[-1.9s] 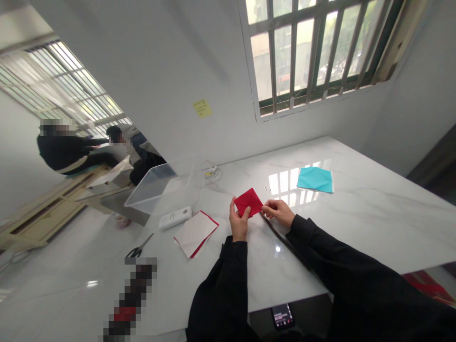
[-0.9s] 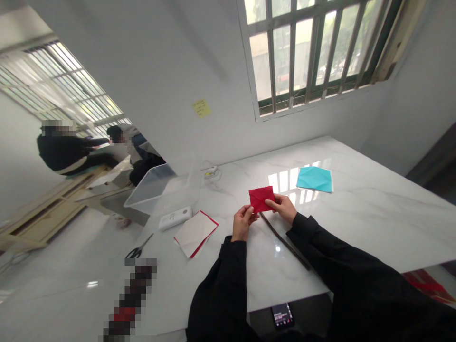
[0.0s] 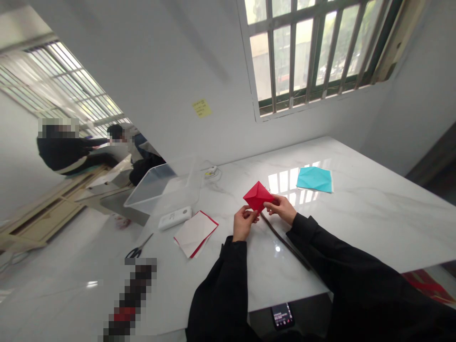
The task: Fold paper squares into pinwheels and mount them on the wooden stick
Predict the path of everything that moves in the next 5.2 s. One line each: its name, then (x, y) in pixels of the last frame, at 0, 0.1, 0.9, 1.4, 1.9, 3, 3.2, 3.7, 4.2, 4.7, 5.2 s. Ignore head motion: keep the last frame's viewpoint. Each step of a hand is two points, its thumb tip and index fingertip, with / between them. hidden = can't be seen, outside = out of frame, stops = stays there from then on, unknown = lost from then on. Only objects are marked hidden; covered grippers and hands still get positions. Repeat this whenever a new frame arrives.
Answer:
folded red paper pinwheel: (258, 197) (258, 197) (259, 198) (256, 208) (262, 204) (266, 197) (266, 197) (265, 198) (265, 198) (264, 199) (255, 210)
left hand: (259, 211)/(254, 208) (259, 211)/(253, 208) (245, 203)/(238, 196) (254, 208)/(251, 206) (255, 207)/(247, 197) (261, 210)/(257, 211) (262, 210)/(254, 206) (259, 209)/(252, 204) (257, 208)/(251, 201) (253, 209)/(245, 198) (256, 210)/(254, 206)
right hand: (264, 204)/(263, 201) (265, 201)/(265, 201) (266, 199)/(267, 201) (262, 207)/(260, 208) (263, 205)/(264, 207) (266, 200)/(267, 198) (266, 200)/(267, 199) (266, 202)/(266, 199) (265, 202)/(266, 201) (265, 203)/(264, 199) (259, 213)/(256, 211)

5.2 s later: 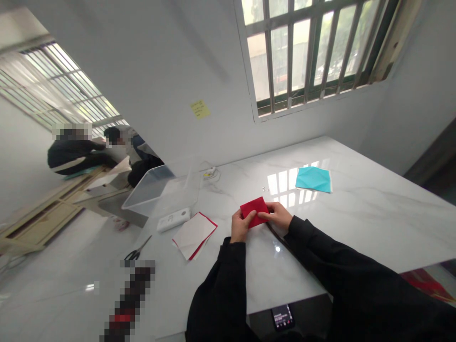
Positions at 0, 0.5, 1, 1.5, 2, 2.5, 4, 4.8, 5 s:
folded red paper pinwheel: (254, 211) (245, 207) (248, 208) (250, 210) (251, 211) (254, 212) (256, 208) stops
small metal pushpin: hidden hidden hidden (266, 201) (260, 207) (257, 212) hidden hidden hidden
left hand: (255, 211)/(253, 206) (245, 206)/(242, 205) (246, 208)/(243, 207) (249, 208)/(246, 208) (250, 209)/(249, 208) (255, 210)/(254, 208) stops
right hand: (258, 214)/(256, 212) (272, 193)/(270, 191) (265, 190)/(264, 191) (266, 202)/(269, 203) (260, 208)/(261, 207) (258, 212)/(258, 214) (258, 209)/(258, 205) stops

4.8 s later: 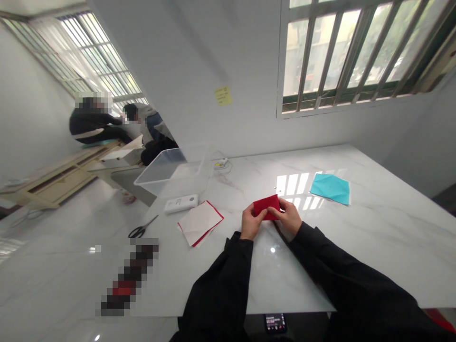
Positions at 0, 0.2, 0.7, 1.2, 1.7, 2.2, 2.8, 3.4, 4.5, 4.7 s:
folded red paper pinwheel: (266, 206) (266, 206) (266, 207) (266, 208) (263, 205) (281, 194) (284, 193) (278, 205) stops
dark wooden stick: (294, 253) (294, 253) (294, 253) (294, 253) (294, 253) (294, 253) (275, 252) (252, 241) (257, 243) (256, 244)
left hand: (268, 209)/(265, 203) (269, 209)/(265, 203) (268, 208)/(265, 203) (269, 208)/(265, 204) (262, 205)/(260, 200) (262, 203)/(261, 199) (265, 208)/(264, 201) (264, 197)/(266, 191) (274, 210)/(275, 201) (274, 210)/(276, 200)
right hand: (269, 208)/(269, 204) (269, 208)/(268, 204) (269, 207)/(268, 203) (269, 208)/(268, 203) (273, 201)/(272, 198) (283, 193)/(282, 192) (287, 193)/(283, 189) (281, 205)/(281, 204) stops

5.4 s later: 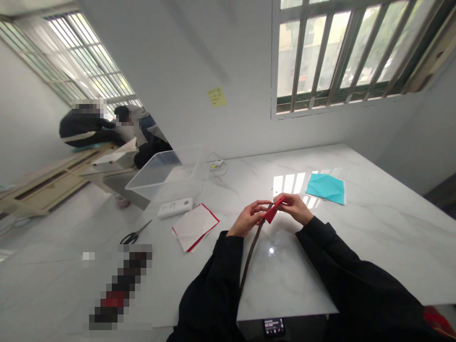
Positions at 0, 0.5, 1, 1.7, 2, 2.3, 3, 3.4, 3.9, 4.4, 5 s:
folded red paper pinwheel: (274, 210) (272, 208) (277, 198) (278, 196) (278, 196) (279, 195) (267, 186) (269, 185) (266, 185) stops
dark wooden stick: (252, 249) (252, 249) (253, 246) (254, 246) (254, 245) (254, 245) (255, 235) (256, 234) (256, 234) stops
left hand: (269, 214)/(272, 203) (266, 214)/(270, 202) (267, 210)/(269, 202) (270, 214)/(271, 206) (270, 214)/(271, 206) (271, 215)/(273, 211) (263, 207)/(266, 207) stops
right hand: (276, 206)/(276, 204) (274, 206)/(272, 201) (280, 197)/(279, 191) (282, 195)/(282, 189) (281, 195)/(282, 189) (282, 195)/(282, 188) (280, 193)/(278, 207) (284, 190)/(278, 199) (283, 190)/(279, 201) (276, 195)/(277, 212) (276, 194)/(276, 210)

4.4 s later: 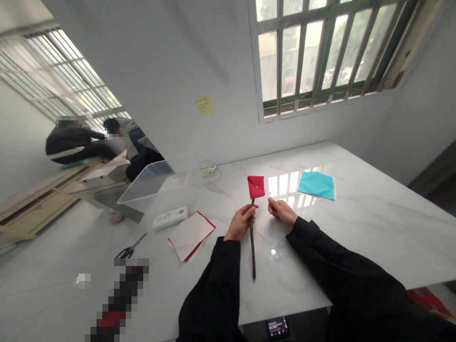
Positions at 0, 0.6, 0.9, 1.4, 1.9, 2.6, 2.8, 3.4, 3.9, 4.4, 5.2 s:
folded red paper pinwheel: (256, 186) (256, 188) (258, 189) (258, 189) (258, 189) (258, 190) (257, 190) (264, 193) (260, 191) stops
small metal pushpin: (256, 186) (257, 188) (259, 189) (259, 189) (259, 189) (259, 190) (259, 190) (265, 193) (261, 191) stops
left hand: (256, 208)/(258, 207) (257, 209)/(259, 208) (258, 211)/(260, 210) (259, 211)/(260, 211) (259, 211)/(260, 210) (260, 211)/(260, 211) (260, 211)/(260, 212) (262, 216)/(264, 217) (260, 213)/(261, 214) stops
right hand: (269, 197)/(271, 213) (268, 196)/(270, 211) (273, 193)/(270, 196) (273, 193)/(271, 199) (270, 196)/(265, 208) (278, 190)/(272, 200) (277, 191)/(276, 209) (277, 191)/(275, 201) (276, 192)/(274, 198) (274, 194)/(271, 199) (270, 196)/(266, 215)

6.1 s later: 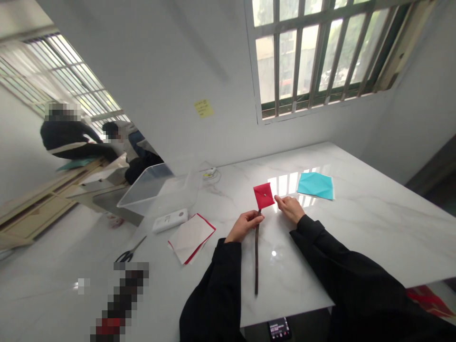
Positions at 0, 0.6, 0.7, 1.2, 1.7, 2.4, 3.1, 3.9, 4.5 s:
folded red paper pinwheel: (264, 196) (264, 195) (264, 195) (264, 195) (267, 198) (268, 197) (259, 191) (242, 186) (240, 200)
dark wooden stick: (256, 246) (256, 246) (257, 245) (257, 246) (257, 249) (257, 248) (257, 241) (269, 229) (273, 240)
small metal pushpin: (265, 195) (265, 195) (265, 195) (265, 195) (268, 197) (268, 196) (259, 190) (242, 185) (240, 199)
left hand: (265, 218)/(265, 219) (264, 217)/(265, 219) (264, 217)/(265, 219) (264, 217)/(265, 219) (266, 220)/(266, 221) (266, 220)/(266, 221) (260, 213)/(260, 214) (244, 206)/(243, 199) (239, 205)/(237, 201)
right hand: (275, 196)/(281, 211) (276, 193)/(278, 211) (277, 192)/(275, 201) (276, 193)/(281, 212) (279, 192)/(277, 185) (280, 190)/(278, 199) (278, 193)/(279, 207) (263, 225)/(263, 233) (267, 239)/(269, 245)

